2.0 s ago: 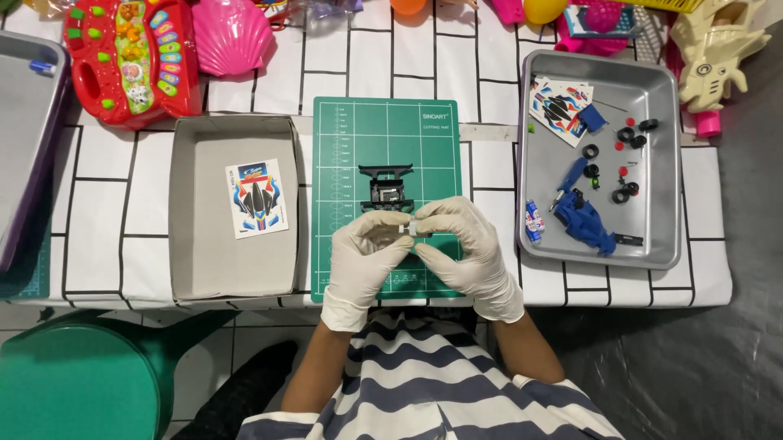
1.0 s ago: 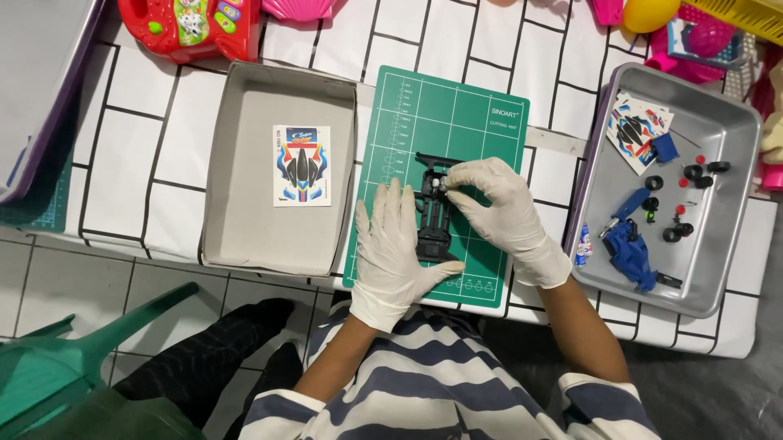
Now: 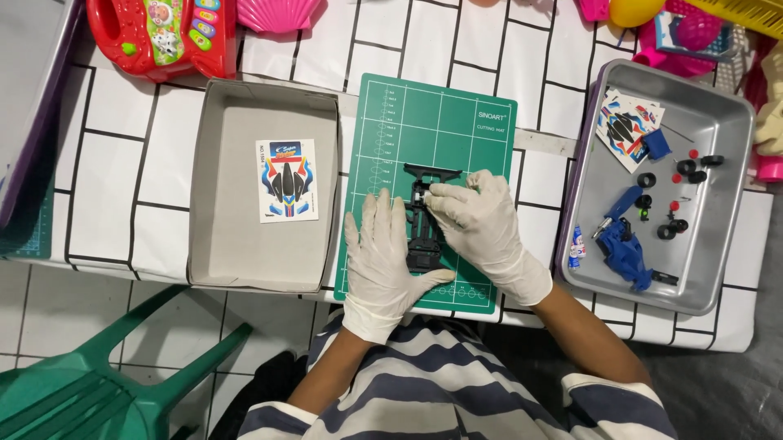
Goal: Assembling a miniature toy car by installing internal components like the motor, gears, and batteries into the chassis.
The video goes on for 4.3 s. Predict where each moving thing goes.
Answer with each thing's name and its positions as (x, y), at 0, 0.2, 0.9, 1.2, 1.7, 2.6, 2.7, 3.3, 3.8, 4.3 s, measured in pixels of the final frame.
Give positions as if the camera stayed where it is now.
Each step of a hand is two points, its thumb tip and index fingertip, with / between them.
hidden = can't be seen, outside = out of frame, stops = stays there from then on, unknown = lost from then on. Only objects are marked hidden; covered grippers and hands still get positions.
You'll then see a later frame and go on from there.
left hand: (459, 280)/(402, 200) (460, 282)/(403, 200) (460, 278)/(404, 197) (459, 278)/(404, 196) (462, 280)/(405, 195) (473, 284)/(412, 197) (478, 282)/(418, 197) (466, 284)/(415, 201) (464, 286)/(411, 202) (458, 282)/(410, 202)
right hand: (430, 197)/(431, 207) (429, 199)/(431, 205) (469, 204)/(438, 190) (464, 200)/(437, 189) (471, 208)/(445, 189) (717, 238)/(704, 212) (711, 220)/(695, 215) (707, 225)/(682, 222) (702, 161)/(691, 148) (708, 232)/(699, 211)

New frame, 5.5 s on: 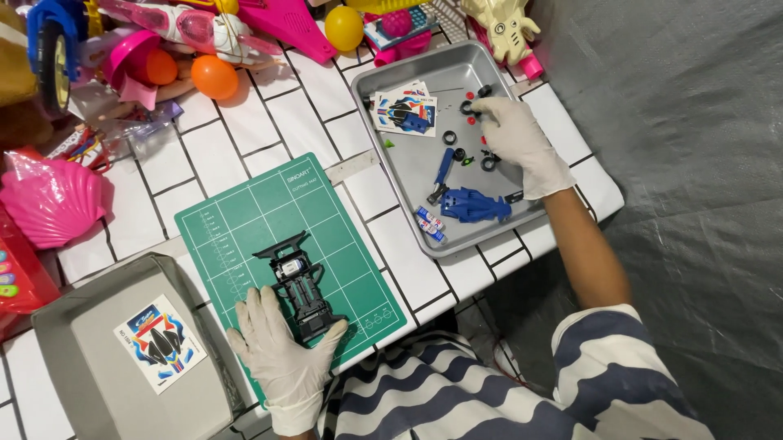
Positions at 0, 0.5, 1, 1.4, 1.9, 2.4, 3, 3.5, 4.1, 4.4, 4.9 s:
blue and white AA battery: (432, 220) (432, 220) (432, 220) (432, 220) (432, 220) (432, 220) (432, 220) (429, 220) (430, 197) (333, 258) (317, 281)
left hand: (347, 323)/(264, 291) (346, 318)/(262, 285) (310, 320)/(247, 301) (302, 320)/(299, 317) (303, 313)/(302, 313) (312, 322)/(307, 304) (313, 324)/(296, 304) (312, 324)/(296, 305) (302, 327)/(287, 312) (316, 330)/(290, 306) (330, 334)/(258, 292)
right hand: (489, 117)/(469, 106) (500, 131)/(482, 123) (377, 239)/(362, 238) (313, 312)/(304, 309) (327, 321)/(312, 305) (322, 325)/(305, 317) (339, 301)/(322, 295) (421, 219)/(414, 209) (421, 206)/(409, 201) (315, 274)/(305, 257) (294, 287)/(294, 266)

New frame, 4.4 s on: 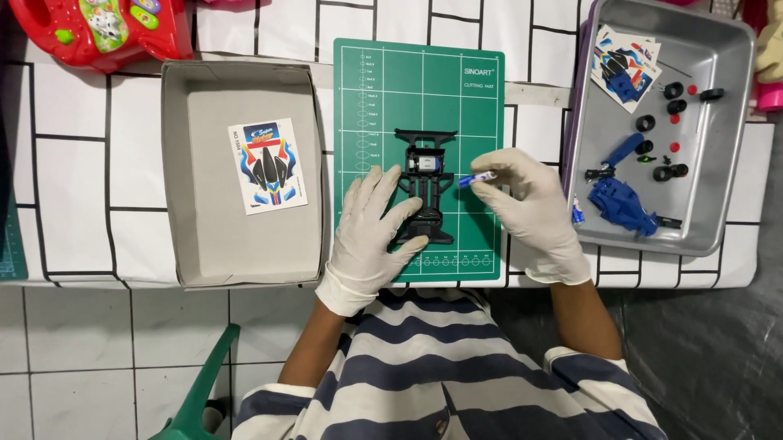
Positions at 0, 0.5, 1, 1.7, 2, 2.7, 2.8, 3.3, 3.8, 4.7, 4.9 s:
blue and white AA battery: (477, 178) (439, 191) (435, 192) (431, 198) (432, 196) (432, 195) stops
left hand: (432, 239)/(420, 202) (435, 248)/(403, 171) (436, 247)/(401, 170) (434, 246)/(399, 171) (434, 245)/(398, 169) (433, 246)/(395, 166) (433, 245)/(396, 166) (432, 241)/(397, 165) (432, 247)/(398, 169) stops
right hand: (469, 186)/(471, 164) (429, 185)/(441, 165) (427, 177)/(433, 165) (424, 183)/(432, 172) (427, 184)/(430, 173) (431, 179)/(431, 174) (430, 179)/(431, 176) (428, 181)/(435, 167) (428, 177)/(431, 164) stops

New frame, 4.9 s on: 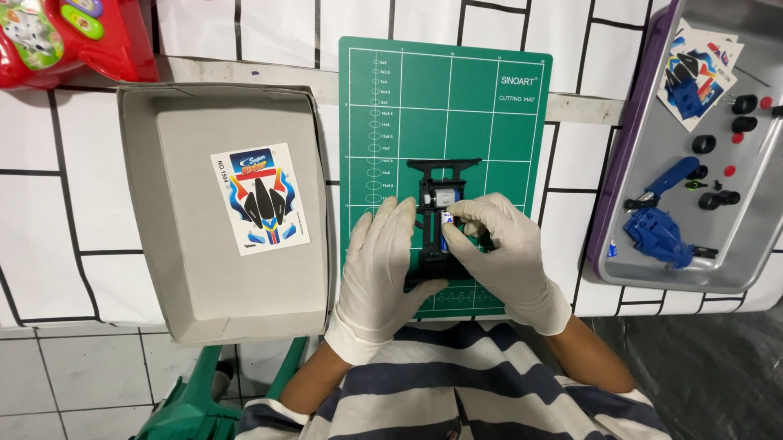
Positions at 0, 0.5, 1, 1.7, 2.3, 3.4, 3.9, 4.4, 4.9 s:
blue and white AA battery: (447, 231) (448, 223) (452, 222) (450, 224) (446, 232) (449, 230) (462, 250) stops
blue and white AA battery: (612, 248) (612, 248) (612, 248) (612, 248) (612, 248) (612, 248) (612, 248) (614, 241) (552, 253)
right hand: (445, 218)/(451, 208) (441, 224)/(460, 217) (446, 218)/(453, 208) (445, 222)/(457, 214) (450, 220)/(455, 220) (447, 220)/(466, 226) (511, 251)/(514, 244) (607, 245)/(610, 227) (547, 257)/(550, 246)

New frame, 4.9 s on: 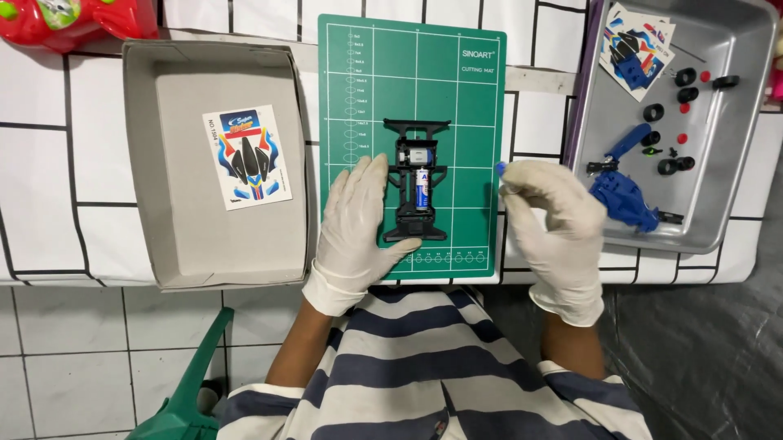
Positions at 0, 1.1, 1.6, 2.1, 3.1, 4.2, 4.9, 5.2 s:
black toy car chassis: (416, 181) (416, 181) (434, 194) (454, 170) (430, 191) (432, 193) (426, 192) (418, 181)
blue and white AA battery: (422, 188) (422, 188) (422, 188) (422, 188) (422, 188) (422, 188) (428, 205) (421, 200)
blue and white AA battery: (503, 170) (394, 189) (478, 202) (478, 202) (478, 202) (478, 202) (464, 217) hidden
left hand: (420, 247)/(384, 162) (420, 247)/(387, 167) (427, 249)/(405, 212) (430, 181)/(418, 145) (419, 170)/(424, 170) (425, 170)/(429, 171) (411, 169)/(416, 172) (402, 160)/(410, 168)
right hand: (507, 191)/(507, 176) (419, 204)/(415, 189) (461, 215)/(459, 183) (463, 210)/(476, 178) (443, 192)/(452, 168) (445, 191)/(451, 174) (433, 198)/(438, 179) (425, 189)/(427, 168)

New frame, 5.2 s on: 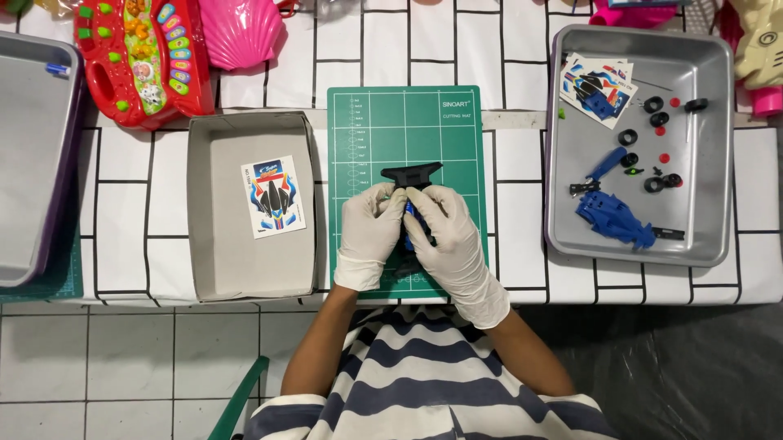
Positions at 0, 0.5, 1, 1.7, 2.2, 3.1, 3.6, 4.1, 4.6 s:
black toy car chassis: (411, 208) (412, 210) (408, 205) (402, 212) (408, 211) (405, 218) (405, 217) (405, 215) (426, 216)
blue and white AA battery: (409, 220) hidden hidden hidden hidden (562, 130) stops
left hand: (399, 193)/(405, 199) (394, 190)/(398, 196) (392, 186)/(394, 190) (378, 190)/(380, 198) (380, 193)/(383, 195) (387, 202)/(392, 202) (380, 203)/(382, 206) (380, 203)/(379, 194) (403, 196)/(403, 189)
right hand: (410, 210)/(408, 191) (402, 209)/(404, 202) (404, 211)/(409, 198) (411, 220)/(422, 206) (572, 155)/(581, 138) (408, 192)/(409, 195) (433, 194)/(435, 187) (684, 166)/(679, 156) (676, 165)/(667, 156)

